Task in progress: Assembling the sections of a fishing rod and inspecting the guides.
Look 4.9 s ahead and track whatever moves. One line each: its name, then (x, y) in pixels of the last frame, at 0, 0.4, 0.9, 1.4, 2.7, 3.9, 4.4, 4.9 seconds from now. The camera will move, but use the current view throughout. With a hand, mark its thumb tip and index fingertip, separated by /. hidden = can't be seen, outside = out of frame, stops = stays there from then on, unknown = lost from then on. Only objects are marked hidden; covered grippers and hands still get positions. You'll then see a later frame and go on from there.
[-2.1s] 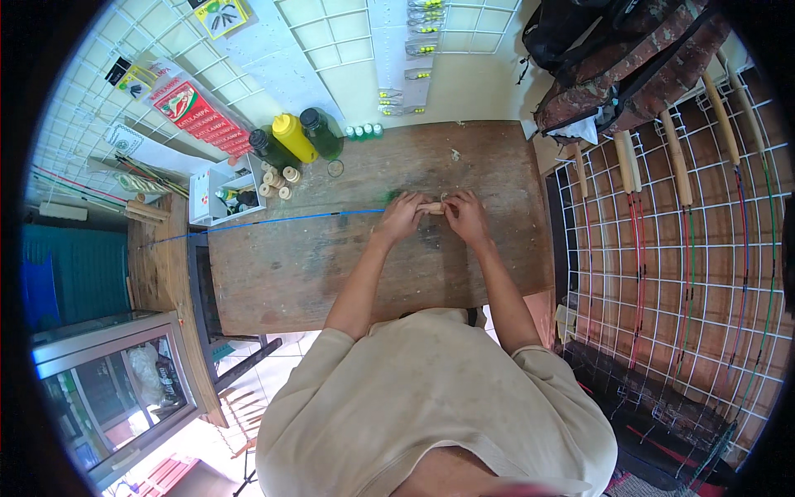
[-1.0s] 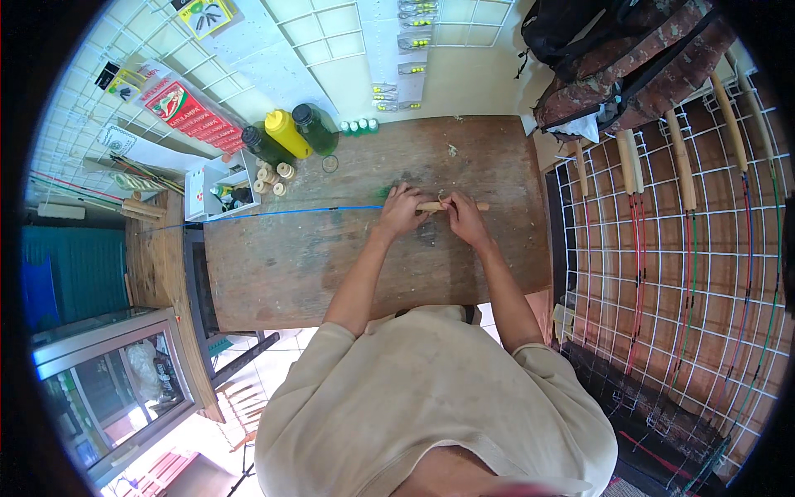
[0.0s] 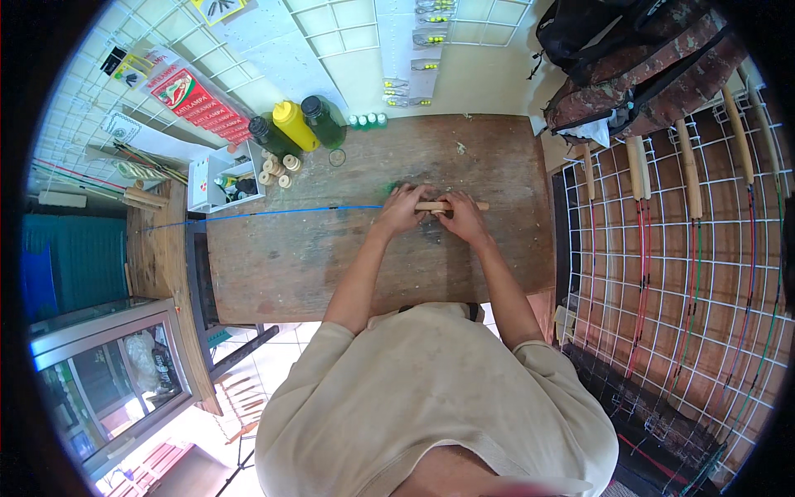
left hand: (425, 215)/(432, 189) (424, 211)/(433, 191) (427, 215)/(432, 192) (426, 213)/(431, 189) (420, 212)/(422, 186) (406, 208)/(407, 186) (427, 216)/(429, 190) (428, 217)/(426, 190)

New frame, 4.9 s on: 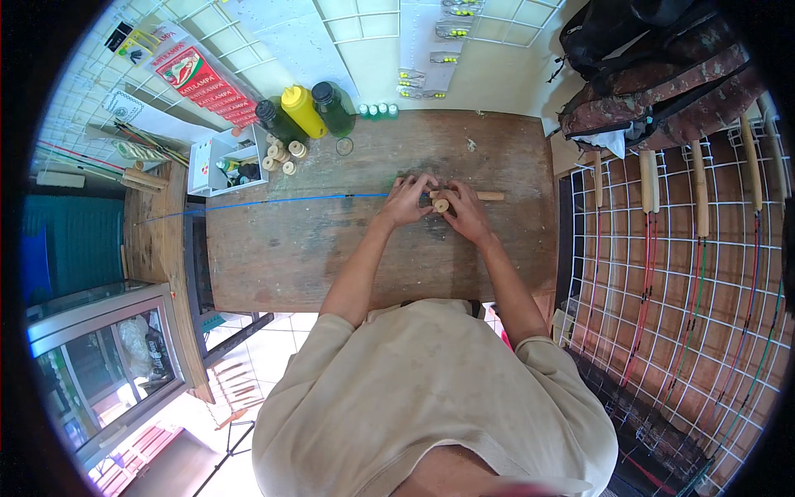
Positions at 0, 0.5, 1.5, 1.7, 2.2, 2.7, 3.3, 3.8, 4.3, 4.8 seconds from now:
small wooden spool: (441, 205) (449, 192) (451, 185) (447, 190) (448, 195) (447, 203) (446, 201) (444, 201) (452, 188) (461, 187)
left hand: (432, 212)/(433, 185) (418, 206)/(420, 184) (435, 204)/(437, 195) (433, 203)/(435, 193) (434, 197)/(435, 186) (432, 198)/(432, 189) (431, 195)/(431, 187) (428, 194)/(428, 185) (423, 199)/(423, 193) (434, 209)/(438, 193)
right hand: (445, 213)/(442, 191) (445, 205)/(449, 187) (452, 193)/(444, 178) (448, 199)/(442, 181) (449, 203)/(443, 185) (443, 205)/(445, 184) (450, 207)/(443, 198) (454, 210)/(441, 194) (455, 200)/(452, 182) (462, 197)/(458, 178)

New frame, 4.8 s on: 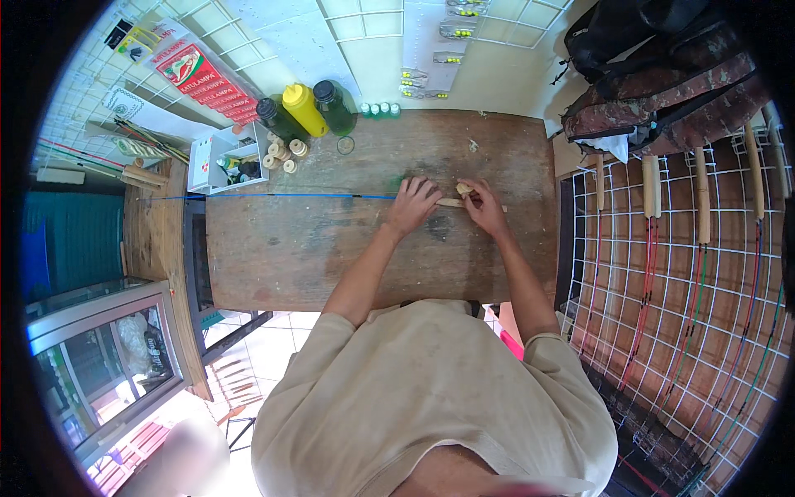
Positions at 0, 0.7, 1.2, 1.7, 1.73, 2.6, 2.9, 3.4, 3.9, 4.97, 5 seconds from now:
blue fishing rod with wooden handle: (366, 196) (354, 194) stops
small wooden spool: (463, 188) (457, 186) (445, 194) (446, 202) (446, 202) (442, 202) (441, 202) hidden hidden hidden hidden
left hand: (435, 209)/(440, 193) (428, 210)/(431, 196) (424, 210)/(424, 199) (426, 200)/(426, 188) (425, 200)/(425, 188) (434, 203)/(433, 188) stops
right hand: (463, 198)/(460, 178) (457, 194)/(454, 176) (453, 202)/(446, 189) (446, 208)/(449, 192) (447, 207)/(450, 192) (445, 204)/(443, 189) (448, 204)/(448, 189) (448, 204)/(447, 188) (453, 188)/(452, 178) (451, 190)/(447, 186) (451, 192)/(447, 186)

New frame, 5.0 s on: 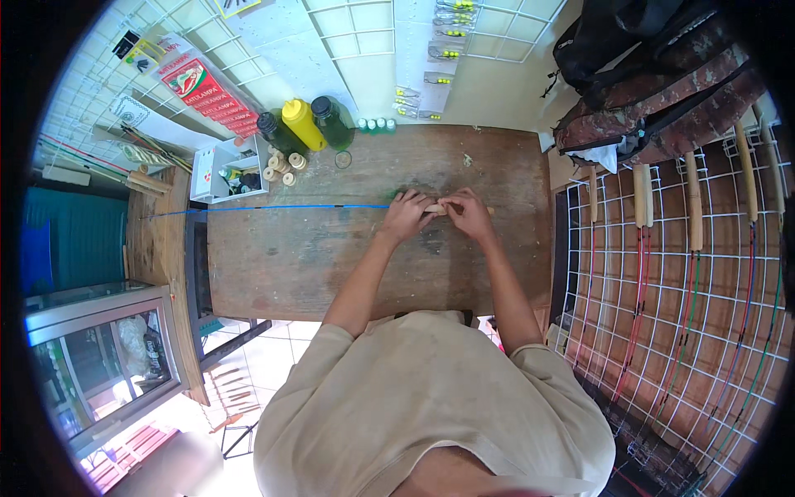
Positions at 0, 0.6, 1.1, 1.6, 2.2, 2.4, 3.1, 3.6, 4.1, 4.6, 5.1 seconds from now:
right hand: (445, 205)/(442, 200) (443, 218)/(440, 201) (446, 214)/(442, 203) (442, 223)/(438, 215) (449, 214)/(440, 206) (449, 215)/(440, 204) (439, 218)/(443, 198) stops

